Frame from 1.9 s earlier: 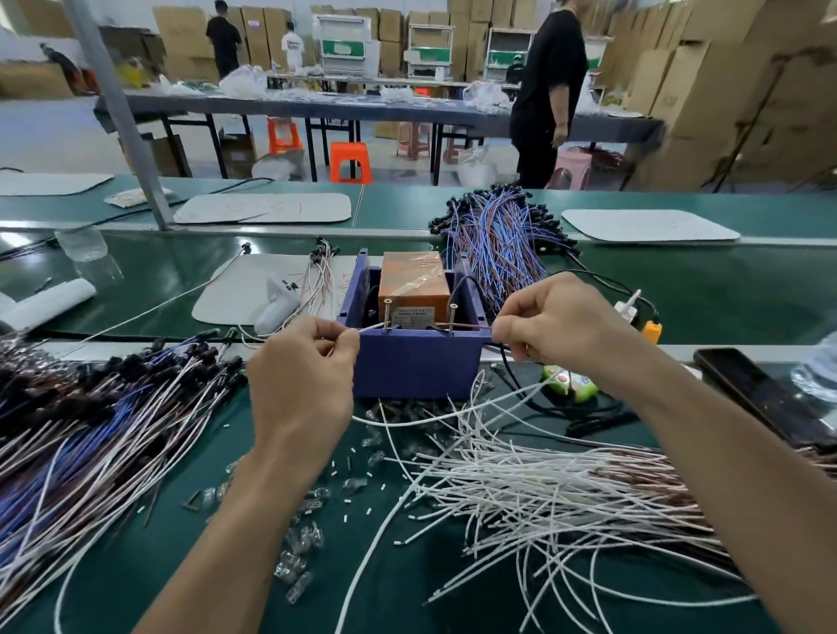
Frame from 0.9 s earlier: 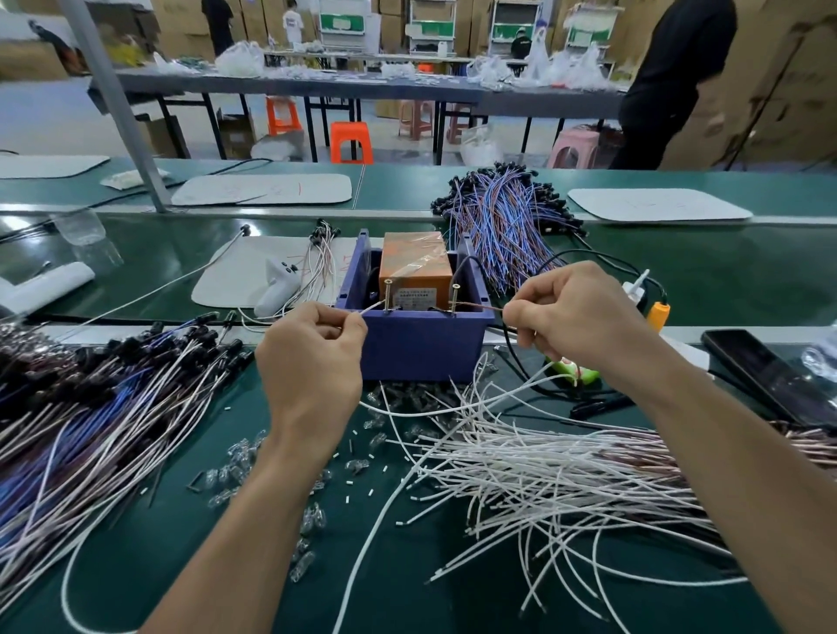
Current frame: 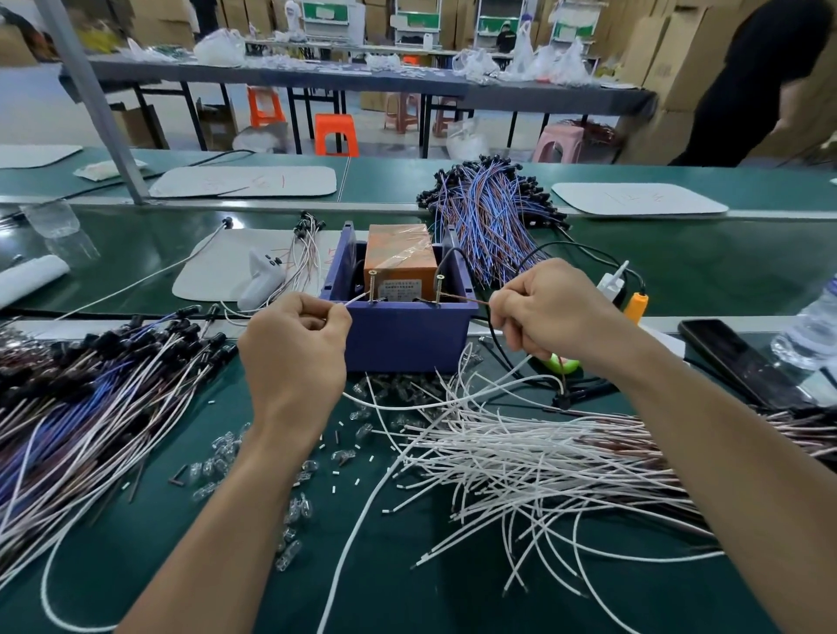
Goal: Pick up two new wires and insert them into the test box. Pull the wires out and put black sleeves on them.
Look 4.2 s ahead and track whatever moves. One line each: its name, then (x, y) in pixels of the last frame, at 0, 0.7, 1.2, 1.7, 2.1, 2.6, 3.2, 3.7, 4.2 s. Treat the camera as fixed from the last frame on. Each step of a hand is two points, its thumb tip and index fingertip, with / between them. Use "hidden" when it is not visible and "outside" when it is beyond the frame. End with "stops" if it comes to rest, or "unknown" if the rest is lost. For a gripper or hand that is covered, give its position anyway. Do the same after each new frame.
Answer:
white and brown wire pair with black socket: (504, 387) (425, 435) (505, 372) (483, 391) (474, 405) (462, 410) (470, 405) stops
left hand: (341, 299)/(342, 314) (278, 270)/(262, 252) (405, 335)/(420, 352) (451, 397)/(455, 374) (449, 388)/(446, 412) (457, 379)/(472, 441) (456, 372)/(443, 433) (450, 378)/(416, 437) (443, 377)/(428, 439)
right hand: (500, 300)/(501, 337) (431, 431)/(452, 422) (582, 271)/(571, 305) (544, 396)/(540, 438) (436, 418)/(424, 396) (441, 425)/(436, 456) (446, 420)/(447, 452) (437, 424)/(442, 454) (442, 424)/(436, 448)

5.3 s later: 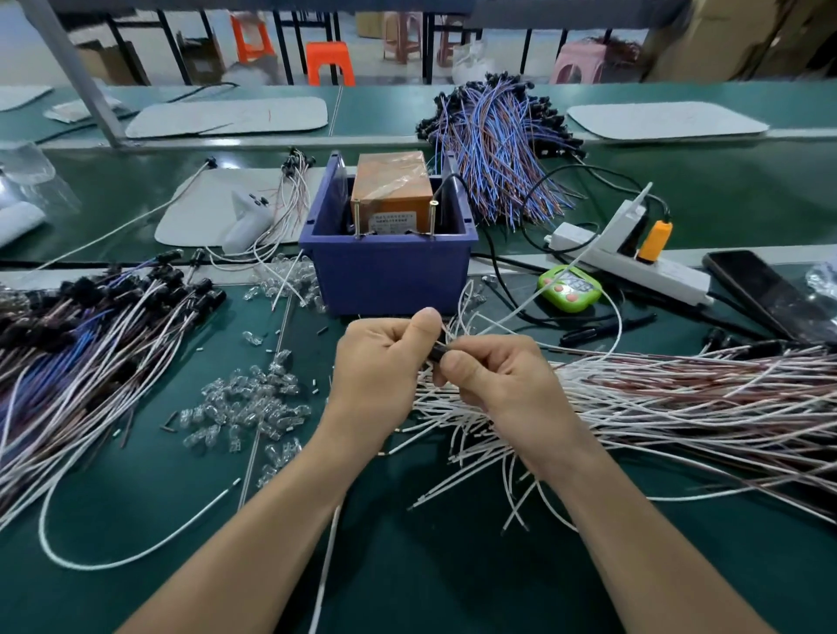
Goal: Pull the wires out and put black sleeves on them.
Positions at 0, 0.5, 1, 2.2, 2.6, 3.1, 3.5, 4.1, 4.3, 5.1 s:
white and brown wire pair with black socket: (458, 344) (456, 355) (458, 349) (456, 353) (459, 357) (451, 376) (446, 387) (458, 360) (470, 366) (487, 363)
small clear bulb: hidden hidden hidden hidden hidden hidden hidden (311, 303) (436, 376) (464, 365)
left hand: (436, 307)/(439, 374) (443, 318)/(446, 380) (440, 324)/(426, 378) (444, 324)/(405, 381) (409, 330)/(408, 335) (240, 278)/(252, 263) (256, 312)/(266, 299) (311, 309)/(311, 306) (431, 396)/(439, 378) (465, 363)/(452, 351)
right hand: (439, 352)/(436, 382) (442, 360)/(438, 392) (436, 366)/(423, 373) (437, 372)/(432, 387) (437, 383)/(442, 390) (427, 399)/(434, 402) (424, 409)/(425, 389) (437, 390)/(435, 368) (439, 399)/(438, 370) (466, 399)/(465, 367)

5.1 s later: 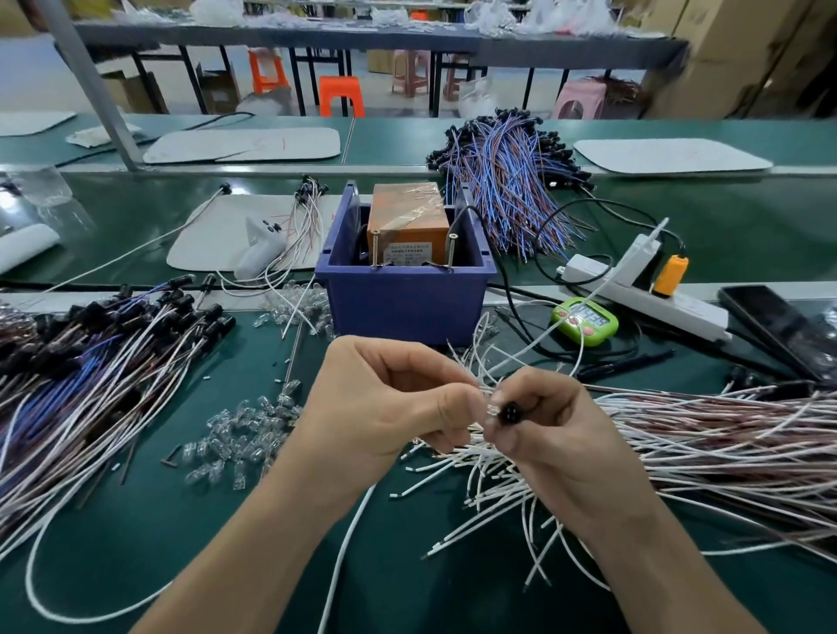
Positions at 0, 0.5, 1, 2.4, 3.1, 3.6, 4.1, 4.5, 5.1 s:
white and brown wire pair with black socket: (515, 407) (496, 402) (496, 399) (519, 402) (513, 397) (505, 405) (510, 382) (543, 355) (509, 389)
small clear bulb: (493, 409) (477, 406) (477, 405) (498, 407) hidden hidden hidden hidden hidden
left hand: (495, 408)/(479, 394) (478, 417)/(482, 378) (485, 407)/(473, 393) (505, 416)/(496, 384) (511, 414)/(502, 388) (505, 431)/(491, 406) (513, 394)/(493, 381) (514, 388)/(530, 372) (461, 363)/(462, 357)
right hand: (494, 446)/(490, 409) (466, 429)/(472, 407) (467, 422)/(472, 403) (494, 444)/(496, 404) (476, 421)/(488, 401) (473, 427)/(481, 408) (475, 399)/(484, 386) (595, 251)/(573, 259) (583, 347)/(594, 284)

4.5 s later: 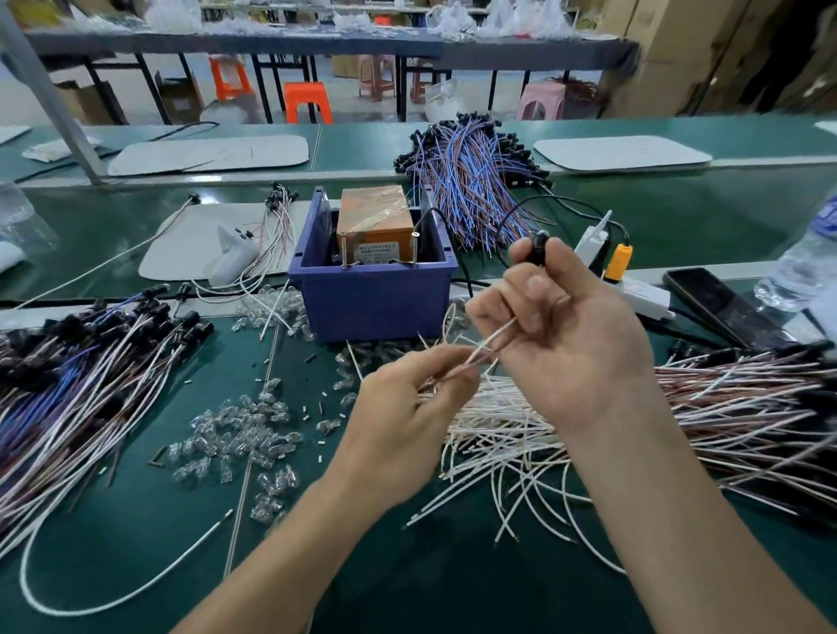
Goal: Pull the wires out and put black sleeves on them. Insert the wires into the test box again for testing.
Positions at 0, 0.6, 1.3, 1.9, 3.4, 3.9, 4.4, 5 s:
white and brown wire pair with black socket: (497, 335) (468, 366) (508, 287) (500, 278) (460, 368) (462, 348) (447, 348) (460, 358)
left hand: (474, 366)/(489, 352) (425, 346)/(425, 341) (349, 331)/(342, 333) (262, 321)/(316, 351) (321, 291)/(322, 329) (300, 288)/(310, 316) (297, 287)/(312, 318) (301, 286)/(317, 312)
right hand: (535, 240)/(515, 249) (533, 327)/(538, 270) (518, 283)/(513, 286) (521, 275)/(525, 280) (472, 286)/(467, 294) (470, 251)/(465, 269) (449, 255)/(453, 272) (459, 251)/(465, 271)

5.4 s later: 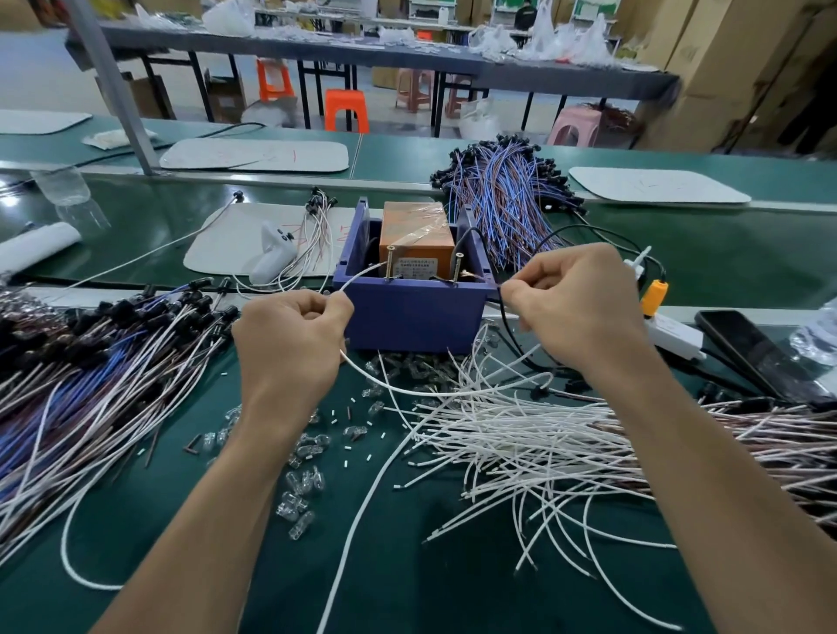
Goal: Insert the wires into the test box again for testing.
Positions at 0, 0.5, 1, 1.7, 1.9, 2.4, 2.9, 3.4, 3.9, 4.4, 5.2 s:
white and brown wire pair with black socket: (490, 390) (493, 430) (491, 422) (493, 428) (492, 429) (496, 437) (500, 440) (495, 435) (492, 410) (487, 411) (494, 401)
left hand: (341, 296)/(350, 333) (373, 315)/(398, 299) (418, 335)/(424, 328) (412, 339)/(424, 335) (409, 338)/(419, 338) (385, 334)/(390, 314) (406, 328)/(412, 300) (383, 320)/(390, 306) (345, 349)/(367, 329) (363, 306)/(369, 303) (342, 270)/(349, 284)
right hand: (507, 285)/(507, 304) (474, 330)/(474, 337) (459, 338)/(459, 343) (451, 347)/(451, 348) (450, 351)/(456, 359) (479, 345)/(480, 348) (476, 348)/(480, 357) (470, 328)/(470, 342) (492, 281)/(497, 305) stops

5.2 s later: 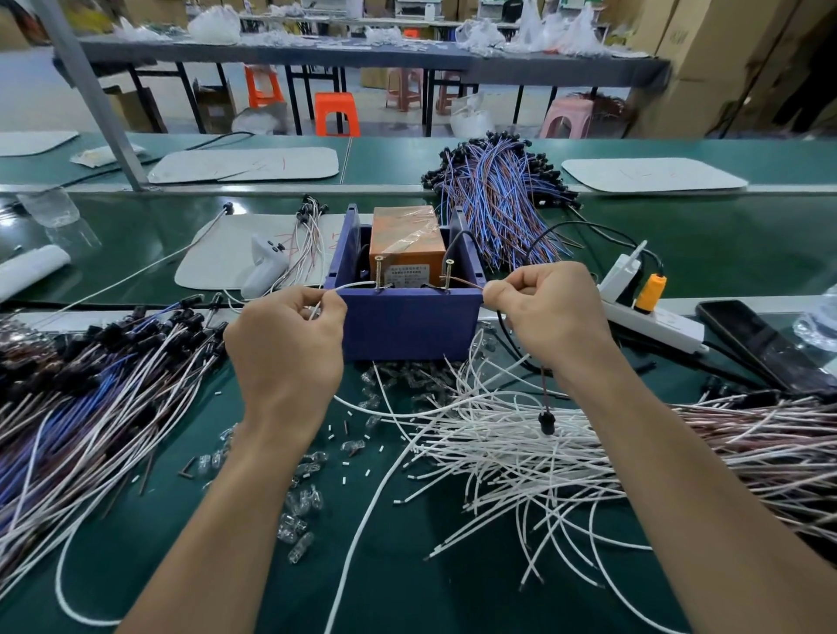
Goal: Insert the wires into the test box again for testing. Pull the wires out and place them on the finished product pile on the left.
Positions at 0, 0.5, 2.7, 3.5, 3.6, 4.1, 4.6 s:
white and brown wire pair with black socket: (490, 412) (491, 419) (297, 253) stops
white and brown wire pair with black socket: hidden hidden hidden (173, 380) (173, 376) (310, 360) (415, 391)
left hand: (330, 284)/(339, 297) (310, 284)/(320, 303) (190, 239)/(205, 222) (173, 407)/(158, 374) (162, 399)/(156, 374) (219, 382)/(217, 369) (425, 385)/(419, 386)
right hand: (485, 284)/(495, 312) (486, 304)/(493, 325) (266, 200)/(263, 201) (209, 347)/(192, 349) (214, 334)/(207, 352) (430, 348)/(406, 375) (445, 385)/(419, 377)

